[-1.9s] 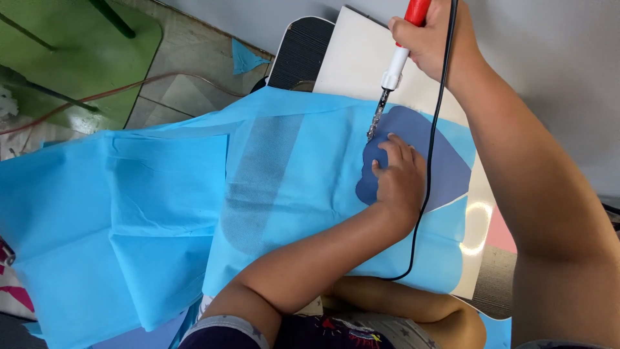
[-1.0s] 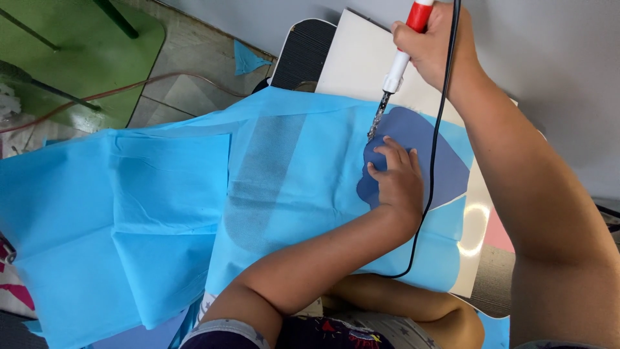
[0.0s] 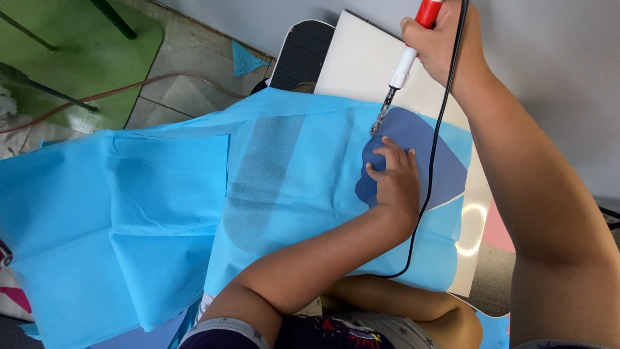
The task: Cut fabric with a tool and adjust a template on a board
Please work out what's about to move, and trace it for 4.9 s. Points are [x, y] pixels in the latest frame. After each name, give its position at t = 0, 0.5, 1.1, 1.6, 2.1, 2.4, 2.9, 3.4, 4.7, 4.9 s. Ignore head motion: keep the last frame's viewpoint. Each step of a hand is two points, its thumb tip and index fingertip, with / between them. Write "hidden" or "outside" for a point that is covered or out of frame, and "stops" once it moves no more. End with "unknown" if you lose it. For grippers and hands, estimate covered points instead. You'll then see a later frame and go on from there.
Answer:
red and white soldering iron: [407, 60] [406, 61] [407, 61] [406, 61] [410, 59] [394, 69] [382, 79] [373, 81] [558, 236] [536, 223]
dark blue petal template: [416, 159] [415, 160] [416, 159] [416, 159] [415, 159] [416, 160] [416, 161] [414, 159] [486, 208] [486, 208]
left hand: [387, 185]/[410, 149] [388, 182]/[409, 149] [383, 187]/[409, 149] [385, 184]/[409, 148] [383, 186]/[410, 149] [384, 186]/[410, 149] [377, 187]/[409, 148] [374, 174]/[396, 144] [342, 169]/[358, 140] [345, 176]/[359, 147]
right hand: [403, 25]/[430, 35] [404, 25]/[429, 35] [406, 26]/[435, 39] [405, 27]/[430, 39] [410, 25]/[435, 31] [380, 44]/[396, 55] [362, 67]/[380, 66] [359, 80]/[372, 76] [509, 217]/[504, 212] [495, 213]/[487, 203]

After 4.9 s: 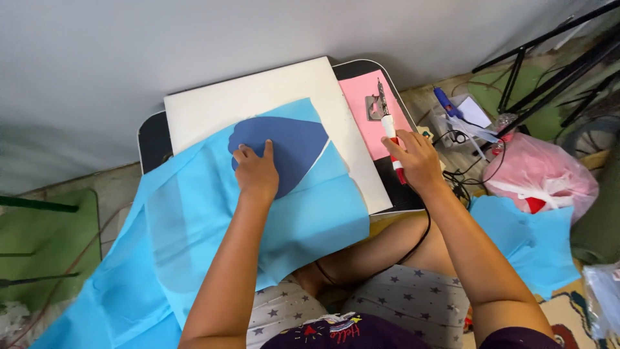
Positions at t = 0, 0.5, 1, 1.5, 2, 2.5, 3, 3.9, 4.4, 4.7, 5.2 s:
red and white soldering iron: [390, 134] [436, 151] stops
dark blue petal template: [279, 151] [279, 151] [279, 151] [279, 151] [279, 151] [279, 151] [279, 151] [279, 151] [279, 151] [279, 151] [331, 140]
large light blue fabric sheet: [189, 228] [189, 228] [189, 228] [189, 228] [200, 203] [195, 201] [193, 197] [192, 197] [195, 196] [195, 197] [197, 203]
left hand: [260, 170]/[267, 144] [291, 155]/[294, 131] [290, 152]/[286, 130] [277, 158]/[259, 129] [280, 125]/[276, 101] [287, 100]/[285, 96] [290, 94]/[290, 99] [294, 97]/[299, 97] [318, 96]/[301, 98] [306, 82]/[319, 65] [296, 168]/[305, 128]
right hand: [394, 144]/[385, 139] [435, 161]/[418, 144] [305, 140]/[301, 120] [295, 149]/[296, 130] [294, 150]/[295, 132] [294, 151]/[295, 133] [295, 152]/[295, 132] [296, 151]/[296, 131] [297, 152]/[296, 132] [296, 151]/[296, 133] [286, 229]/[286, 197]

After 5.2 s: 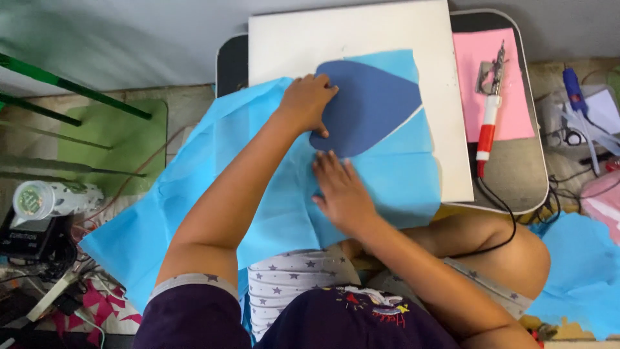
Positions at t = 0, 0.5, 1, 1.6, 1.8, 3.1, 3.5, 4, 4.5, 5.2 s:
dark blue petal template: [363, 105] [363, 105] [361, 106] [359, 106] [359, 107] [337, 122] hidden hidden hidden hidden
triangular light blue fabric scrap: [397, 62] [397, 62] [397, 62] [386, 38] [399, 36] stops
left hand: [325, 135]/[335, 91] [349, 143]/[336, 90] [348, 145]/[337, 89] [348, 148]/[352, 82] [345, 147]/[351, 85] [301, 118]/[303, 100] [311, 125]/[310, 104] [312, 125]/[312, 105] [311, 125]/[310, 104] [301, 118]/[303, 105]
right hand: [314, 197]/[314, 164] [337, 201]/[352, 163] [375, 153]/[397, 120] [409, 41]/[397, 20] [428, 80]/[428, 65] [345, 178]/[344, 172] [397, 88]/[422, 57] [394, 84]/[398, 67] [391, 69]/[394, 65] [324, 177]/[333, 172]

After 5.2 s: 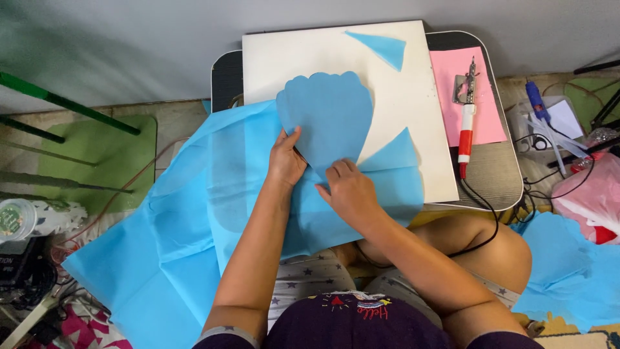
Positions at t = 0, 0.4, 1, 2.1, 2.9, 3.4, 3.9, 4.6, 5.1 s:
dark blue petal template: hidden hidden [335, 158] [333, 126] [323, 122] [325, 117] [331, 117] [336, 110] [340, 84]
large light blue fabric sheet: [225, 189] [225, 189] [225, 189] [225, 189] [225, 189] [225, 189] [225, 189] [225, 189] [224, 166]
triangular light blue fabric scrap: [386, 48] [386, 48] [386, 48] [386, 48] [386, 48] [361, 35] [166, 217] hidden hidden
left hand: [298, 126]/[298, 115] [298, 131]/[300, 114] [322, 155]/[304, 106] [314, 155]/[301, 113] [313, 145]/[309, 124] [311, 135]/[309, 122] [316, 134]/[311, 122] [307, 145]/[300, 130] [311, 143]/[296, 106]
right hand: [321, 182]/[330, 176] [328, 168]/[338, 162] [336, 161]/[343, 162] unknown

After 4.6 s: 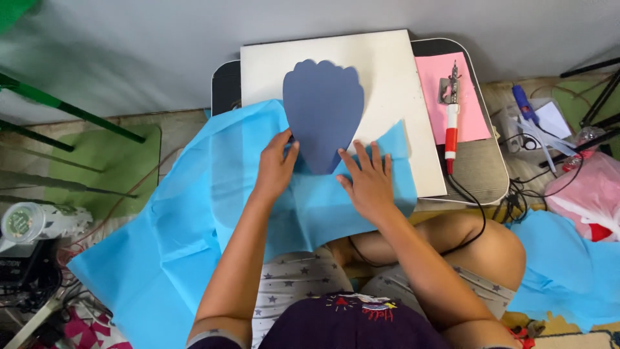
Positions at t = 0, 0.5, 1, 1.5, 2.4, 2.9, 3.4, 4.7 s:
dark blue petal template: [324, 112] [327, 89] [374, 77] [380, 146] [353, 149] [347, 154] [348, 154] [353, 148]
large light blue fabric sheet: [225, 192] [219, 167] [219, 168] [225, 167] stops
left hand: [297, 145]/[291, 131] [301, 143]/[286, 109] [292, 150]/[286, 134] [309, 184]/[299, 138] [307, 183]/[293, 131] [309, 176]/[300, 136] unknown
right hand: [337, 175]/[340, 151] [308, 138]/[325, 108] [447, 108]/[436, 124] [334, 171]/[332, 168] [425, 152]/[426, 155] [337, 183]/[353, 148] [337, 183]/[355, 150] [302, 178]/[307, 159]

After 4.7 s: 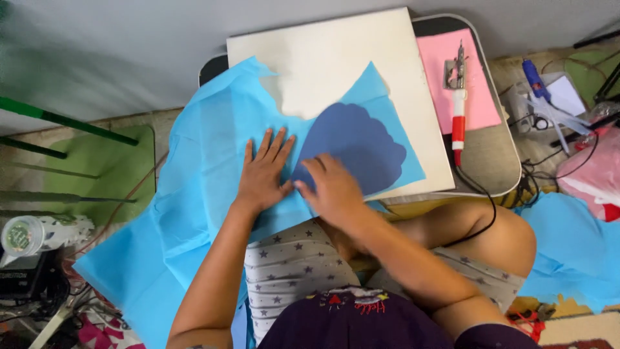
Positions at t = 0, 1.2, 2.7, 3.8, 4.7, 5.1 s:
dark blue petal template: [351, 150] [358, 145] [368, 144] [366, 142] [356, 145] [357, 142]
left hand: [294, 187]/[294, 138] [290, 179]/[294, 139] [343, 175]/[338, 145] [349, 181]/[350, 151] [347, 187]/[352, 135] [304, 206]/[284, 143]
right hand: [298, 185]/[303, 165] [326, 176]/[335, 144] [412, 194]/[407, 184] [380, 103]/[363, 85] [364, 126]/[354, 100] [327, 185]/[336, 152]

